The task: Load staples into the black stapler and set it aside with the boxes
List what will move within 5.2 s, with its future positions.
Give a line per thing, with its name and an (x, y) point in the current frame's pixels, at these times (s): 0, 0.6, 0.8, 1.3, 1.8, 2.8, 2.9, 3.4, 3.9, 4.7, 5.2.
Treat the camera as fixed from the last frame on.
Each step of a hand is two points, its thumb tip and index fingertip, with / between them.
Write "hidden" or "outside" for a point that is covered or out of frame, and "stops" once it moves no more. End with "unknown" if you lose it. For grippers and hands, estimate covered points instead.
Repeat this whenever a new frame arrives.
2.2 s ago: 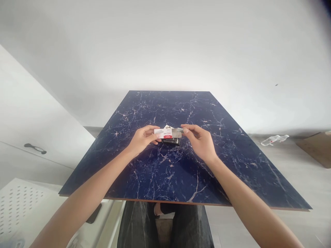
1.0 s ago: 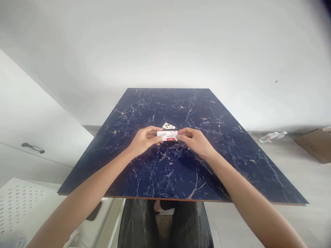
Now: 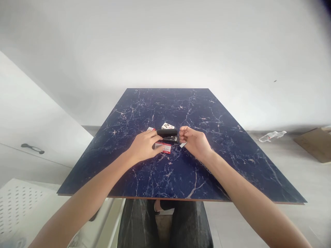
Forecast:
silver strip of staples: (183, 145) (172, 140) (172, 143) (182, 133) (184, 137) (178, 138) (179, 138) (194, 126) (183, 135) (181, 138) (180, 140)
left hand: (164, 146)/(164, 141) (169, 142)/(170, 143) (170, 142)/(171, 145) (154, 138)/(156, 132) stops
right hand: (184, 135)/(182, 131) (177, 144)/(173, 140) (172, 145)/(167, 145) (183, 135)/(185, 135) (186, 140)/(189, 140) (178, 139)/(177, 138) (182, 140)/(181, 138) (195, 124)/(191, 125) (183, 137)/(181, 135) (182, 140)/(180, 136) (182, 142)/(181, 140)

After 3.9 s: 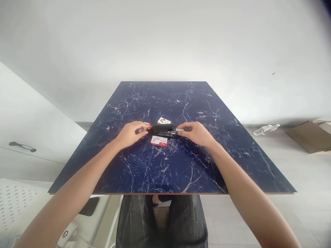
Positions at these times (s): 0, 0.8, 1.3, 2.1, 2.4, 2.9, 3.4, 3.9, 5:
black stapler with orange button: (161, 130) (161, 129) (161, 130) (161, 130) (161, 129) (160, 129) (161, 129) (164, 132) (163, 137)
red and white staple box: (159, 141) (159, 141) (159, 141) (159, 141) (159, 141) (159, 141) (159, 141) (175, 156) (156, 139)
red and white staple box: (141, 130) (141, 130) (141, 130) (141, 130) (141, 130) (141, 130) (141, 130) (141, 130) (154, 147)
left hand: (148, 132)/(150, 128) (148, 132)/(149, 128) (148, 132)/(149, 128) (147, 132)/(149, 128) (147, 135)/(150, 122) (149, 134)/(151, 123) (158, 140)/(159, 128) (142, 135)/(149, 124) (153, 151)/(157, 126)
right hand: (180, 132)/(177, 129) (178, 135)/(176, 130) (178, 137)/(177, 135) (178, 136)/(178, 133) (184, 139)/(186, 137) (177, 157)/(169, 148) (176, 133)/(176, 132) (181, 163)/(173, 151) (156, 144)/(155, 132)

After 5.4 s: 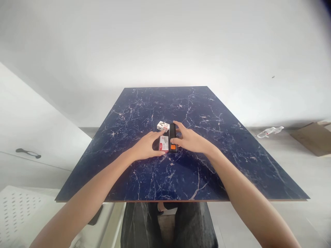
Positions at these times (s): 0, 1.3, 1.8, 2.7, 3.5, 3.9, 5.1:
black stapler with orange button: (173, 137) (172, 137) (172, 137) (190, 132) (243, 122) stops
red and white staple box: (164, 143) (164, 143) (164, 143) (181, 138) (231, 128) stops
red and white staple box: (164, 150) (164, 151) (165, 151) (181, 145) (231, 133) stops
small white box with black print: (163, 126) (162, 128) (163, 132) (180, 130) (224, 119) stops
left hand: (165, 152)/(166, 129) (156, 134)/(162, 126) (165, 150)/(166, 124) (182, 149)/(181, 121) (229, 134)/(220, 111) (169, 141)/(174, 132) (166, 145)/(169, 134)
right hand: (172, 139)/(173, 120) (173, 137)/(171, 121) (173, 136)/(171, 121) (189, 136)/(188, 132) (249, 113)/(255, 105) (166, 140)/(158, 128) (164, 144)/(157, 135)

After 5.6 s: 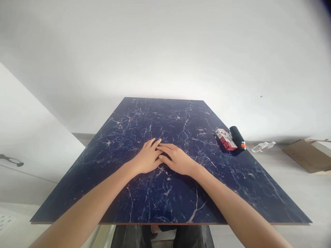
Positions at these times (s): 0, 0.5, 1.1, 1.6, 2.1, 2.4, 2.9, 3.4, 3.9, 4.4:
black stapler with orange button: (237, 138) (237, 138) (237, 138) (237, 138) (237, 138) (237, 138) (237, 138) (227, 132) (154, 127) (126, 132)
red and white staple box: (228, 143) (228, 143) (228, 143) (228, 143) (228, 143) (228, 143) (224, 142) (221, 141) (148, 137) hidden
red and white staple box: (229, 147) (229, 147) (229, 147) (229, 147) (229, 147) (229, 147) (224, 147) (220, 146) (148, 142) hidden
small white box with black print: (221, 134) (221, 134) (221, 134) (221, 134) (221, 134) (221, 134) (218, 133) (214, 133) (149, 128) (125, 127)
left hand: (164, 157)/(166, 148) (164, 158)/(166, 148) (164, 158)/(167, 149) (164, 158)/(167, 149) (164, 158)/(167, 149) (163, 154)/(166, 150) (158, 145)/(158, 144) (138, 137)/(139, 137) (129, 133)/(130, 131) (117, 127)/(121, 128)
right hand: (162, 156)/(155, 148) (163, 158)/(156, 150) (163, 158)/(157, 151) (163, 158)/(156, 151) (163, 158)/(157, 150) (165, 156)/(158, 147) (219, 126)/(227, 118) (224, 135)/(228, 131) (152, 130)/(157, 124) (135, 120)/(133, 122)

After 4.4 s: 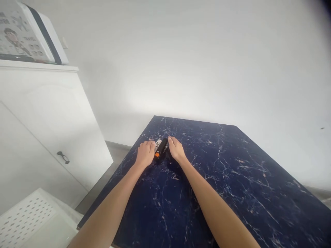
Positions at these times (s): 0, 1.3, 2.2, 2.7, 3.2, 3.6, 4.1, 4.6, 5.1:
black stapler with orange button: (161, 149) (161, 147) (158, 147) (158, 148) (164, 145) (164, 146) (183, 146) stops
red and white staple box: hidden hidden (147, 148) (147, 146) (166, 156) (163, 158) (166, 157) (169, 151) (164, 145)
silver strip of staples: hidden hidden hidden hidden hidden hidden hidden (181, 154) (174, 145)
left hand: (152, 143)/(154, 143) (156, 152)/(159, 145) (146, 154)/(152, 145) (146, 150)/(149, 144) (165, 161)/(166, 157) (161, 151)/(162, 147) (169, 161)/(163, 157) (171, 154)/(171, 148) (166, 149)/(165, 142)
right hand: (170, 138)/(166, 140) (175, 143)/(171, 141) (180, 147)/(176, 144) (173, 152)/(167, 147) (174, 149)/(171, 145) (171, 151)/(168, 147) (172, 152)/(172, 150) (179, 158)/(183, 159) (172, 147)/(171, 142)

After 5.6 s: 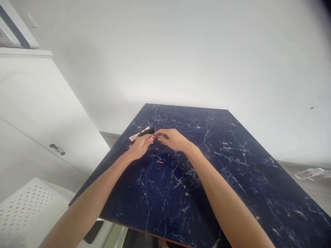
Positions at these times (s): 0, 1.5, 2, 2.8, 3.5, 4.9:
left hand: (153, 137)/(154, 142) (155, 141)/(155, 135) (157, 142)/(155, 135) (156, 141)/(155, 133) (151, 136)/(150, 128) (134, 132)/(135, 128)
right hand: (160, 138)/(155, 136) (158, 134)/(156, 134) (159, 138)/(160, 138) (160, 136)/(158, 135) (153, 131)/(151, 130) (153, 138)/(152, 134)

